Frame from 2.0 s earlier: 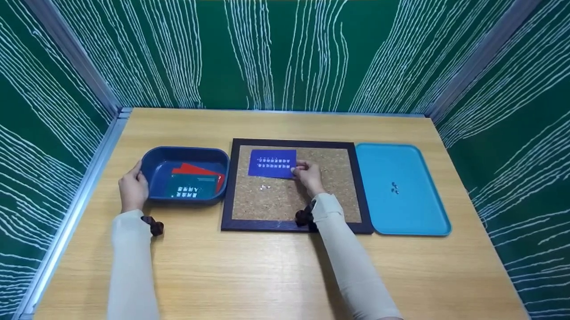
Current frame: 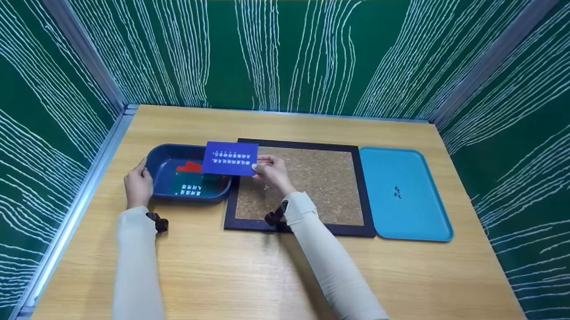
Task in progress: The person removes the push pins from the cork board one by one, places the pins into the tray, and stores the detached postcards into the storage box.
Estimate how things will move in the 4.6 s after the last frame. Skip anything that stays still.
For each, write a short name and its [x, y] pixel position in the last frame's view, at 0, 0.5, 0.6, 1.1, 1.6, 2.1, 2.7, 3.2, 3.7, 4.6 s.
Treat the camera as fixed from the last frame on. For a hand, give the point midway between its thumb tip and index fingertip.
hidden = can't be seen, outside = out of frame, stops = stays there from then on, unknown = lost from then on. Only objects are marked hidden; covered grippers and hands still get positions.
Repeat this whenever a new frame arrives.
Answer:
purple postcard with white text: [231, 158] [217, 161] [215, 161] [204, 166] [201, 171] [200, 174] [199, 176] [198, 177] [197, 184] [197, 184]
right hand: [266, 162] [253, 162] unknown

